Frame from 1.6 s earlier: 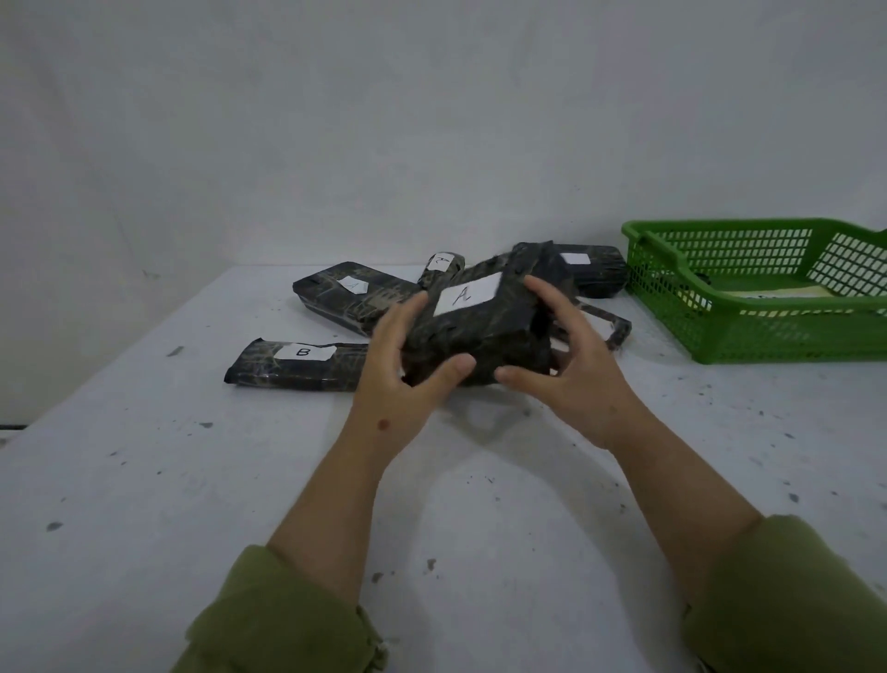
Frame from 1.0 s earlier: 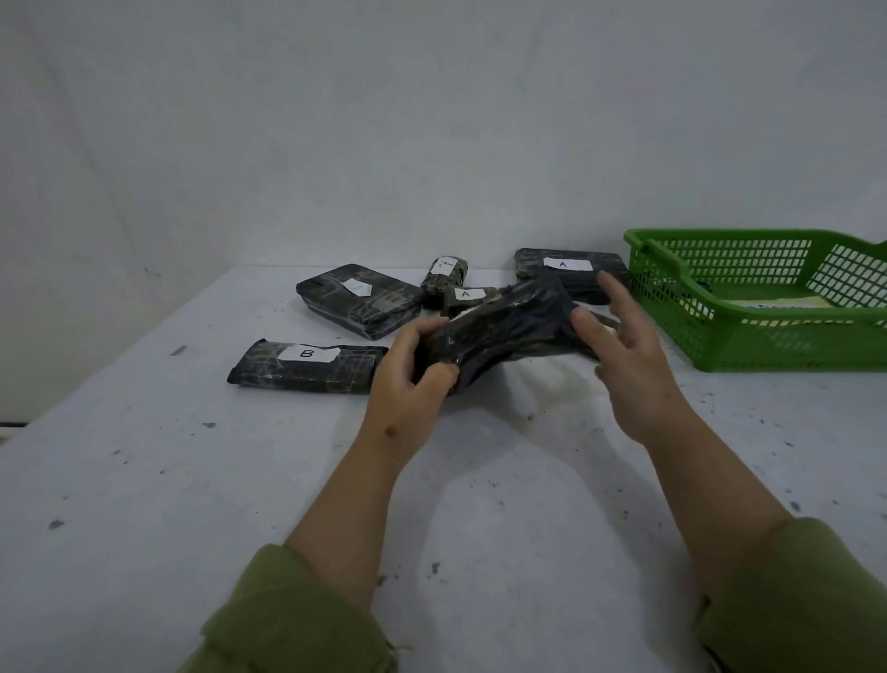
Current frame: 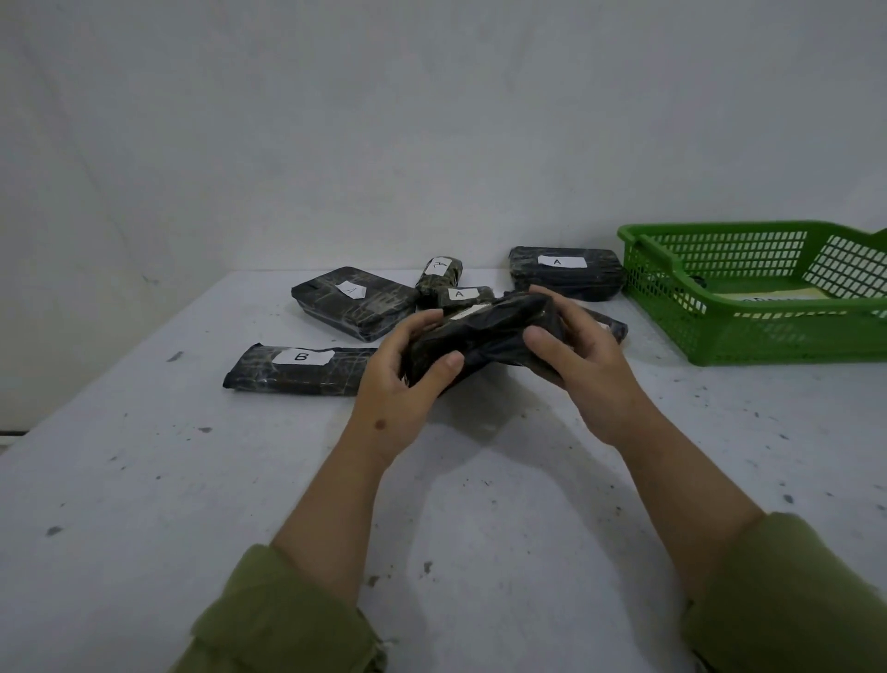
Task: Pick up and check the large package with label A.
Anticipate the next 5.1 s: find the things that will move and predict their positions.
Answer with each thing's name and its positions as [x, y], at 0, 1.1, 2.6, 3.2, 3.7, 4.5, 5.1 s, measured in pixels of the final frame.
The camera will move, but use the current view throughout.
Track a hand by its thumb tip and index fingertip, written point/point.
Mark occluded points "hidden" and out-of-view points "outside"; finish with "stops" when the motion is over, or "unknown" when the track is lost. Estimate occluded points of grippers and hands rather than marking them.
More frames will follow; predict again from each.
large black package labeled A: [488, 336] [508, 381] [484, 326] [507, 298] [483, 342] [479, 342] [484, 353]
left hand: [461, 354]/[450, 314] [448, 334]/[421, 278] [436, 380]/[424, 338] [453, 324]/[378, 275] [453, 338]/[433, 294] [437, 333]/[423, 304] [437, 332]/[429, 313]
right hand: [512, 333]/[526, 287] [522, 332]/[546, 284] [538, 343]/[531, 329] [551, 329]/[551, 285] [513, 330]/[508, 299] [511, 341]/[512, 311] [503, 351]/[514, 308]

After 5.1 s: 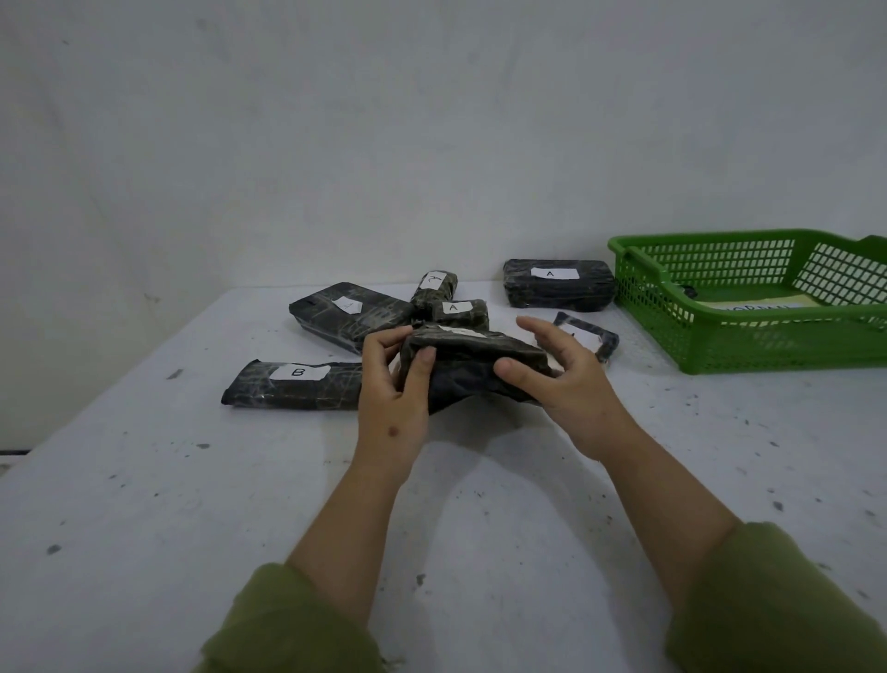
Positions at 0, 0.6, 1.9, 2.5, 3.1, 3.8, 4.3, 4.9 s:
large black package labeled A: [474, 365] [461, 365] [463, 388] [470, 360] [464, 336] [523, 391] [480, 398] [513, 290]
left hand: [428, 345]/[420, 327] [408, 357]/[389, 341] [420, 347]/[400, 307] [421, 371]/[413, 334] [424, 370]/[403, 320] [405, 330]/[396, 320] [426, 360]/[395, 330] [478, 285]/[420, 284]
right hand: [492, 363]/[504, 320] [499, 372]/[523, 303] [514, 347]/[510, 318] [508, 401]/[509, 343] [511, 366]/[530, 321] [563, 323]/[558, 323] [515, 377]/[506, 349] [543, 336]/[573, 271]

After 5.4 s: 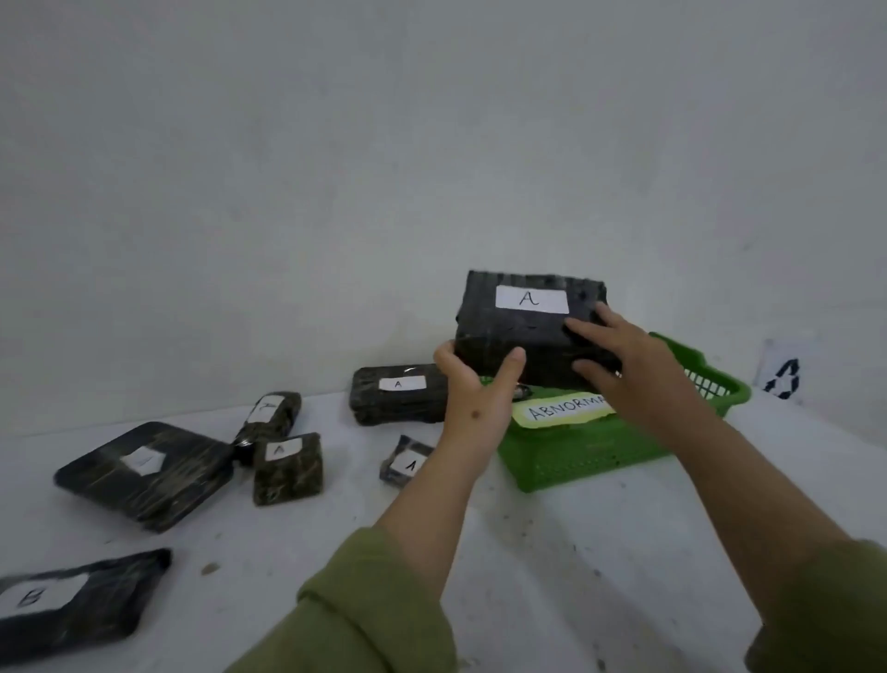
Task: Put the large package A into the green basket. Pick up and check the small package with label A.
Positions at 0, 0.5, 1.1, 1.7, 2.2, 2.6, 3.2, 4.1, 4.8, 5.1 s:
large black package labeled A: [534, 326] [583, 373] [571, 374] [571, 382] stops
small flat black package labeled A: [409, 463] [409, 463] [409, 463] [420, 468] [361, 505] [290, 572] [303, 582] [282, 559] [268, 572] [291, 572]
left hand: [518, 345]/[472, 336] [526, 398]/[488, 358] [525, 402]/[489, 354] [406, 446]/[395, 423] [348, 501]/[336, 465] [275, 553]/[264, 548] [275, 543]/[280, 550] [279, 554]/[264, 526] [294, 554]/[294, 528] [293, 556]/[304, 537]
right hand: [575, 366]/[567, 316] [624, 382]/[612, 363] [547, 406]/[533, 365] [412, 426]/[416, 400] [390, 492]/[388, 464] [326, 545]/[314, 528] [334, 531]/[323, 537] [305, 562]/[323, 506] [311, 545]/[291, 535] [326, 538]/[301, 545]

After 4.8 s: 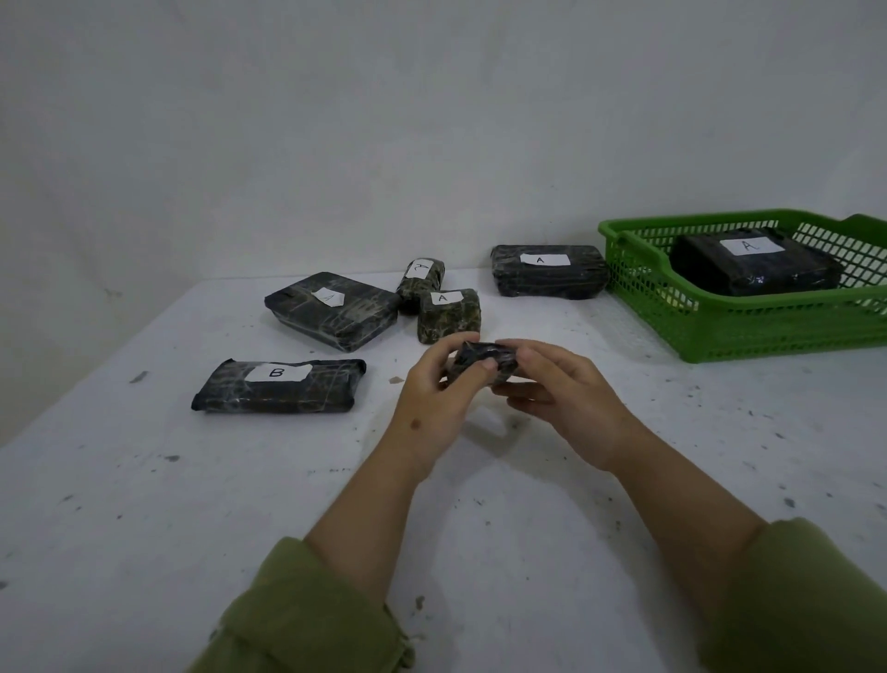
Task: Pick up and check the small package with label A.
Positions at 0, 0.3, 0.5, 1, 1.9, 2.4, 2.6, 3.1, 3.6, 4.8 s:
small flat black package labeled A: [481, 362] [497, 367] [498, 366] [505, 359] [493, 382] [492, 383] [490, 381] [494, 380] [490, 373] [502, 372]
left hand: [497, 356]/[494, 337] [492, 360]/[498, 349] [499, 361]/[496, 328] [496, 340]/[453, 308] [491, 377]/[491, 349] [477, 366]/[492, 352] [471, 364]/[489, 352] [480, 399]/[487, 345] [467, 366]/[478, 337] [483, 351]/[505, 359]
right hand: [510, 352]/[490, 344] [520, 351]/[500, 352] [515, 354]/[494, 352] [514, 363]/[516, 323] [506, 371]/[509, 352] [511, 362]/[512, 360] [511, 367]/[507, 358] [514, 397]/[507, 347] [509, 373]/[506, 327] [504, 352]/[509, 339]

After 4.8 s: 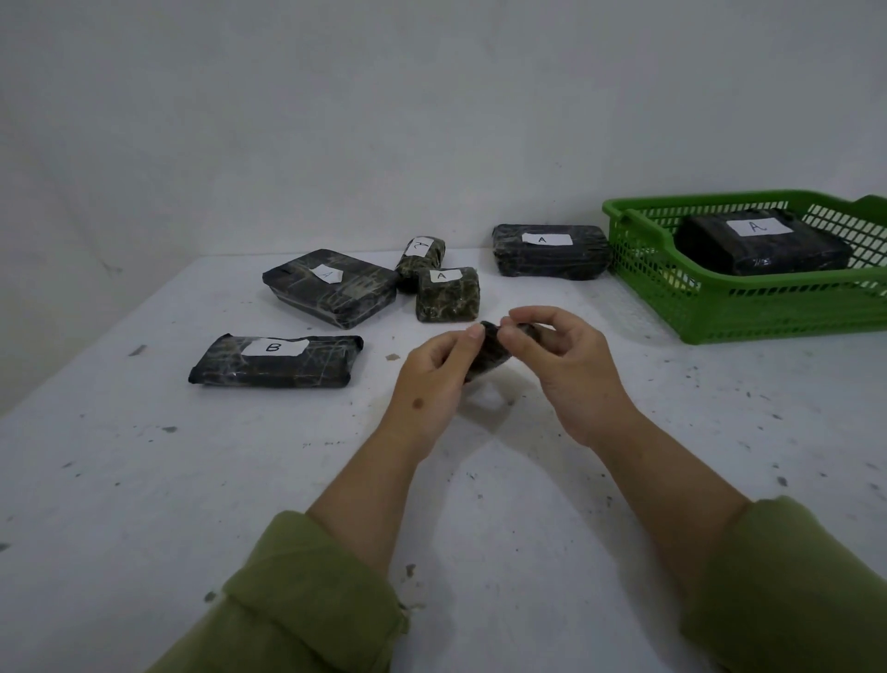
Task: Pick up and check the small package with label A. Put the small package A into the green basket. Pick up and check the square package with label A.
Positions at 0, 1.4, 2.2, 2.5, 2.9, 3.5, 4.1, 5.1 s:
small flat black package labeled A: [496, 347] [525, 335] [757, 205] [702, 240] [678, 260] [687, 254] [687, 254] hidden
square dark olive package labeled A: [448, 294] [448, 294] [448, 294] [448, 294] [448, 294] [448, 292] [453, 324] [449, 360]
left hand: [478, 327]/[500, 335] [485, 344]/[498, 321] [701, 194]/[704, 182] [690, 242]/[664, 206] [693, 242]/[666, 204] [441, 275]/[416, 261] [431, 310]/[433, 289] [422, 341]/[430, 322]
right hand: [500, 328]/[505, 315] [512, 366]/[544, 310] [728, 251]/[720, 176] [697, 272]/[685, 229] [672, 285]/[658, 247] [558, 200]/[550, 183] [472, 305]/[467, 291] [474, 325]/[469, 327]

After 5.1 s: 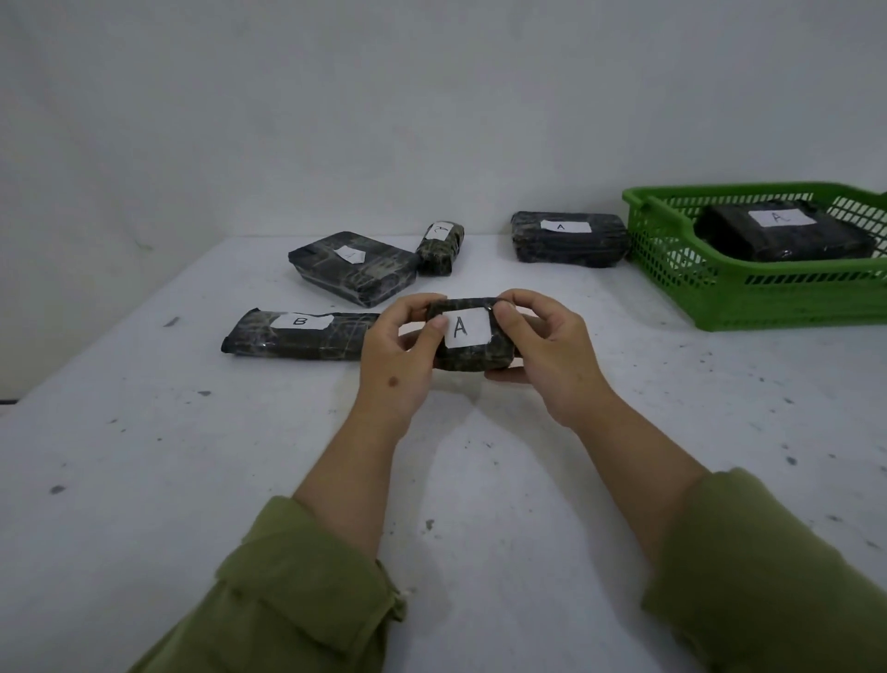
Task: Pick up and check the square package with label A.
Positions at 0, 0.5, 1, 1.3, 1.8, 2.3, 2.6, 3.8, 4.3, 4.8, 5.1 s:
square dark olive package labeled A: [470, 334] [476, 330] [480, 331] [468, 326] [473, 323] [479, 313] [490, 318] [477, 327] stops
left hand: [444, 317]/[453, 297] [467, 331]/[452, 284] [463, 322]/[447, 282] [435, 304]/[439, 319] [452, 326]/[442, 299] [438, 317]/[437, 295] [463, 330]/[459, 300] [457, 319]/[456, 284] [459, 321]/[469, 305] [451, 307]/[468, 303] [443, 317]/[465, 302]
right hand: [495, 301]/[489, 304] [489, 320]/[496, 293] [493, 315]/[494, 298] [485, 324]/[489, 289] [492, 318]/[495, 285] [500, 310]/[496, 285] [472, 338]/[497, 285] [495, 301]/[485, 325] [486, 313]/[489, 302] [497, 316]/[494, 304] [493, 310]/[485, 297]

